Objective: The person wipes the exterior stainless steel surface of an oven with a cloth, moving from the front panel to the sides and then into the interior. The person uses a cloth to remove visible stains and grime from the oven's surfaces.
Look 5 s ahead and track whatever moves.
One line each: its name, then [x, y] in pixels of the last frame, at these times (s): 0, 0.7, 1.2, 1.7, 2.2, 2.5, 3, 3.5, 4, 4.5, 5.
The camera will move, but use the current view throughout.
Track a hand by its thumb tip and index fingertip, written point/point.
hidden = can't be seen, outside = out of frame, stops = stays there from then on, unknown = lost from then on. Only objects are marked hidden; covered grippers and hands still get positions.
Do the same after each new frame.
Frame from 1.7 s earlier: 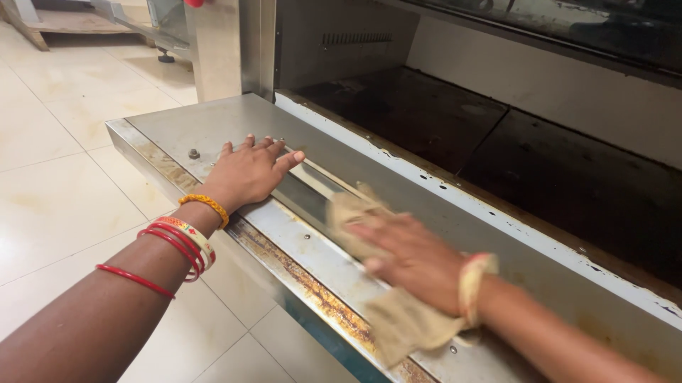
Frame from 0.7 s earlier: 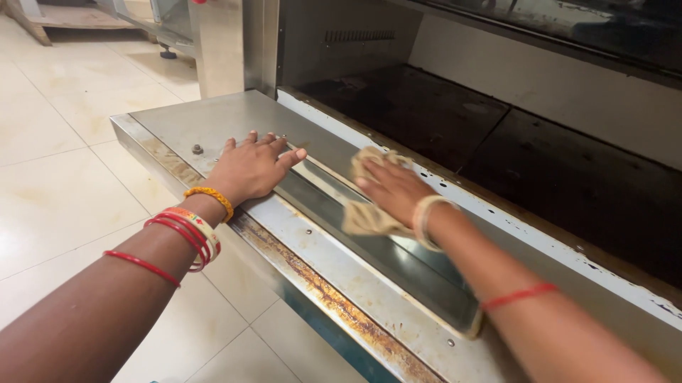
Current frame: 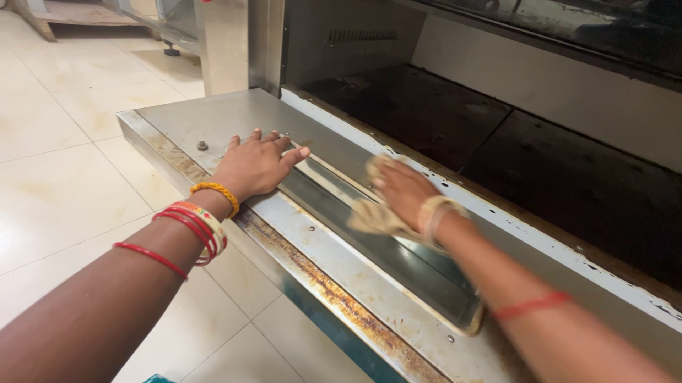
beige cleaning cloth: [378, 205] [424, 324] [325, 270] [335, 283] [423, 244] [486, 275] [329, 260] [461, 249] [368, 299] [455, 320] [485, 285]
left hand: [303, 152]/[288, 139] [306, 154]/[289, 138] [296, 137]/[290, 140] [295, 138]/[288, 140] [294, 137]/[287, 141] [302, 151]/[286, 140] [300, 149]/[286, 144] [303, 154]/[286, 141] [299, 147]/[282, 141] [298, 151]/[284, 141] [299, 153]/[284, 143]
right hand: [381, 182]/[381, 165] [398, 325]/[374, 277] [304, 257]/[287, 221] [313, 264]/[296, 226] [414, 221]/[418, 196] [477, 243]/[489, 223] [312, 240]/[326, 202] [445, 227]/[452, 201] [349, 286]/[346, 231] [434, 291]/[429, 241] [468, 272]/[457, 233]

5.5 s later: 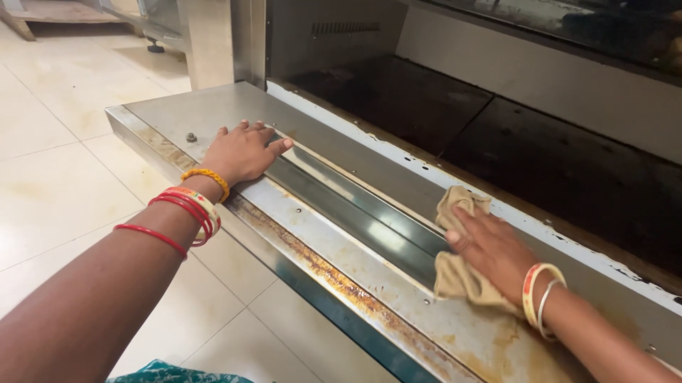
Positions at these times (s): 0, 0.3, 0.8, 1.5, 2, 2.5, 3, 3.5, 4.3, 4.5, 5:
beige cleaning cloth: [464, 255] [462, 252] [472, 252] [410, 191] [548, 183] [426, 128] [541, 168] [393, 122] [374, 118] [394, 117] [348, 80]
left hand: [287, 142]/[272, 132] [286, 144]/[272, 133] [288, 145]/[272, 134] [346, 146]/[334, 122] [407, 128]/[395, 118] [400, 125]/[393, 114] [380, 115]/[369, 105] [377, 108]/[365, 103] [368, 107]/[361, 91] [390, 125]/[386, 94] [368, 90]/[354, 88]
right hand: [450, 239]/[449, 208] [448, 240]/[441, 209] [450, 236]/[448, 204] [421, 179]/[404, 164] [530, 185]/[527, 174] [425, 132]/[427, 132] [528, 152]/[533, 168] [392, 121]/[387, 117] [377, 110]/[379, 99] [400, 115]/[413, 97] [421, 101]/[425, 94]

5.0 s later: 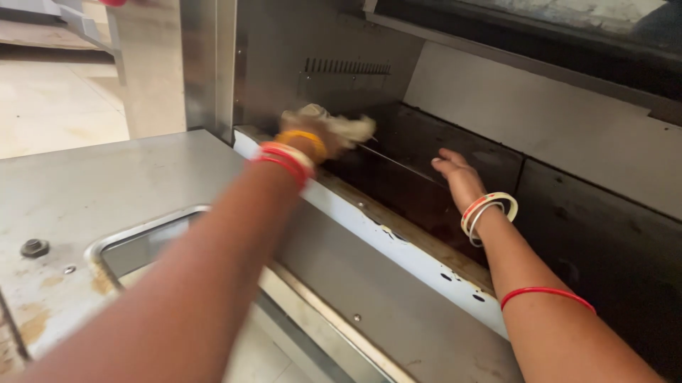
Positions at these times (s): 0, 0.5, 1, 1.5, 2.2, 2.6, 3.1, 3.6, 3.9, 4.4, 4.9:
beige cleaning cloth: [332, 128] [368, 135] [387, 148] [316, 142] [272, 117] [271, 112] [305, 117] [301, 115] [413, 144] [402, 146] [304, 124]
left hand: [361, 142]/[341, 138] [380, 155]/[366, 136] [391, 181]/[376, 163] [355, 174]/[358, 168] [312, 150]/[313, 138] [339, 131]/[331, 131] [339, 134]/[327, 117] [337, 129]/[319, 129] [419, 166]/[418, 156] [423, 177]/[415, 168] [333, 113]/[320, 113]
right hand: [437, 161]/[441, 149] [407, 166]/[406, 158] [407, 177]/[407, 170] [408, 176]/[412, 166] [408, 181]/[414, 169] [409, 177]/[415, 166] [403, 177]/[414, 168] [402, 175]/[415, 166] [431, 169]/[437, 153] [442, 143]/[455, 151] [441, 137]/[436, 158]

